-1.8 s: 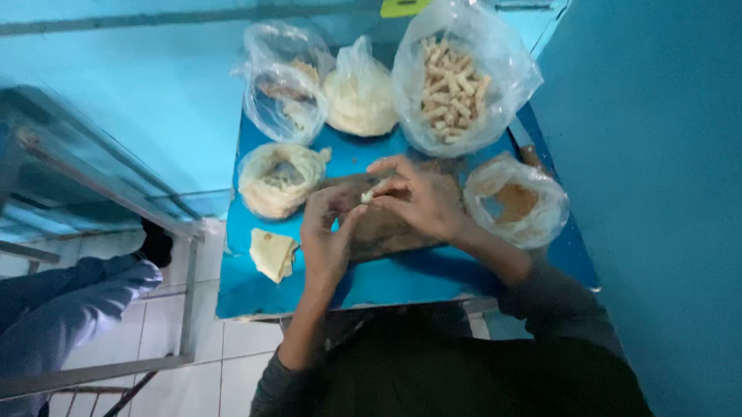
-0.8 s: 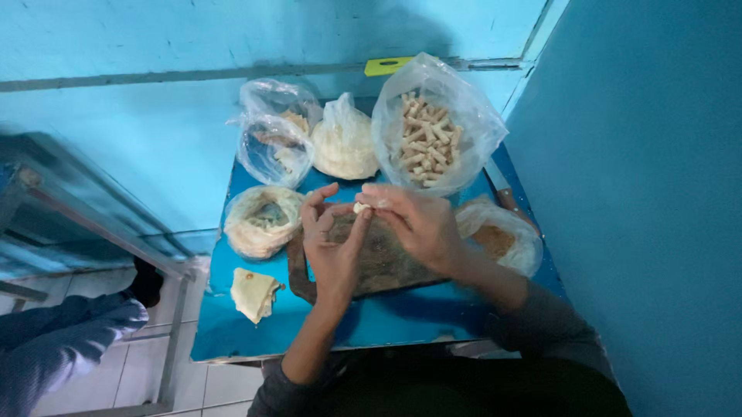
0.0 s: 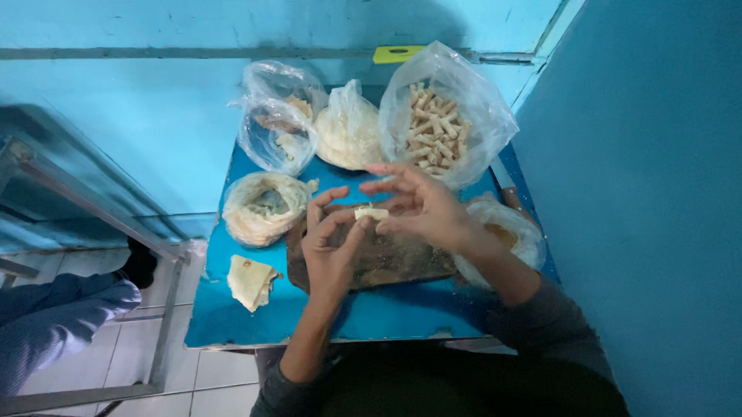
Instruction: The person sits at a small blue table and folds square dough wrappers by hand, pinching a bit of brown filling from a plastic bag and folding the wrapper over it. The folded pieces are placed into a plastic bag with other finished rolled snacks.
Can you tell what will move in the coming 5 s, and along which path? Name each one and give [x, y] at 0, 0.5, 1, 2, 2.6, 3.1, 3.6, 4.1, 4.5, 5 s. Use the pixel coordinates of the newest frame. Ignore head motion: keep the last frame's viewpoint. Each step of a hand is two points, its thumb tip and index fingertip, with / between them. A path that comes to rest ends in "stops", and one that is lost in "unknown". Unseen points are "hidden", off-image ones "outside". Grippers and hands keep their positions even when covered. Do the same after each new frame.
small rolled dough snack: [371, 214] [372, 224] [368, 238] [367, 242] [366, 225] stops
left hand: [368, 223]/[362, 216] [362, 236]/[358, 220] [367, 247]/[359, 237] [362, 252]/[359, 237] [368, 245]/[362, 226] [367, 242]/[351, 215] [359, 240]/[356, 228] [353, 238]/[357, 227] [360, 242]/[357, 220] [362, 245]/[356, 225]
right hand: [384, 221]/[375, 169] [378, 231]/[371, 201] [382, 240]/[374, 220] [385, 245]/[377, 212] [382, 225]/[378, 188] [390, 201]/[375, 182] [379, 240]/[367, 191] [382, 232]/[367, 198] [382, 223]/[368, 177] [382, 227]/[368, 182]

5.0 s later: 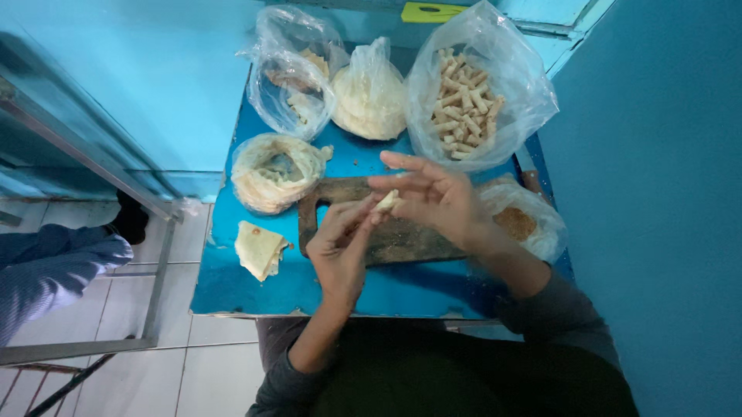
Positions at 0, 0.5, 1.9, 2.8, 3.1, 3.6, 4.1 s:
stack of dough wrappers: [260, 249] hidden [253, 219] [305, 288] [291, 288] [262, 258] [253, 260]
single square dough wrapper: hidden hidden hidden [415, 182] [371, 252] [422, 218] [355, 256]
left hand: [376, 221]/[371, 200] [306, 223]/[284, 196] [229, 249]/[220, 231] [311, 290]/[286, 267] [291, 283]/[277, 269] [282, 252]/[265, 232] [333, 256]/[351, 259]
right hand: [400, 204]/[388, 156] [486, 105]/[480, 101] [266, 211]/[245, 183] [400, 189]/[411, 158] [361, 239]/[356, 211] [423, 210]/[417, 192] [399, 272]/[394, 253]

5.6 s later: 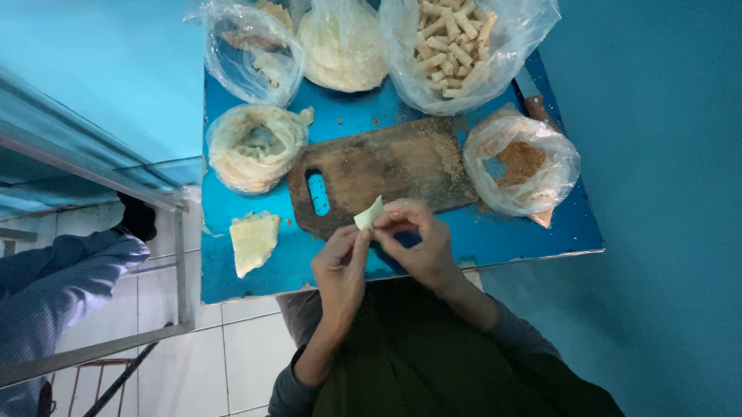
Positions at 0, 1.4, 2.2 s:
right hand: [378, 234]/[388, 208] [396, 227]/[400, 205] [393, 234]/[401, 209]

